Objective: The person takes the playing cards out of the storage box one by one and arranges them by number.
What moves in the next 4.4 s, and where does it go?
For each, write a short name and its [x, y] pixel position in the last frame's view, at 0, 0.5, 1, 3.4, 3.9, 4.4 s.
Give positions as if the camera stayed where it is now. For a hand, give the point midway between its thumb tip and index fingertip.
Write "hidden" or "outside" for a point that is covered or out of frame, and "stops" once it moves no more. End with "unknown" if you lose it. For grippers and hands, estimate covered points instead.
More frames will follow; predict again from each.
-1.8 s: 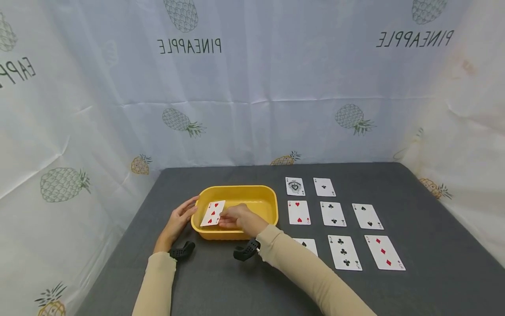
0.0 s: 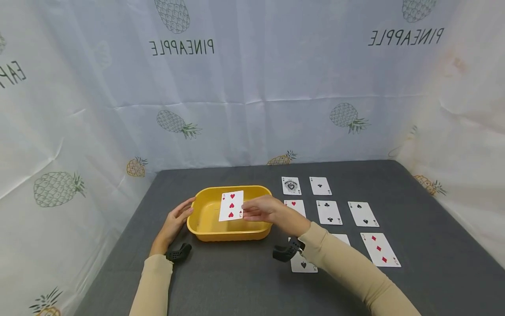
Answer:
three of hearts playing card: [231, 205] [254, 200] [280, 200] hidden hidden [417, 250]
right hand: [241, 210] [265, 206] [293, 203] unknown

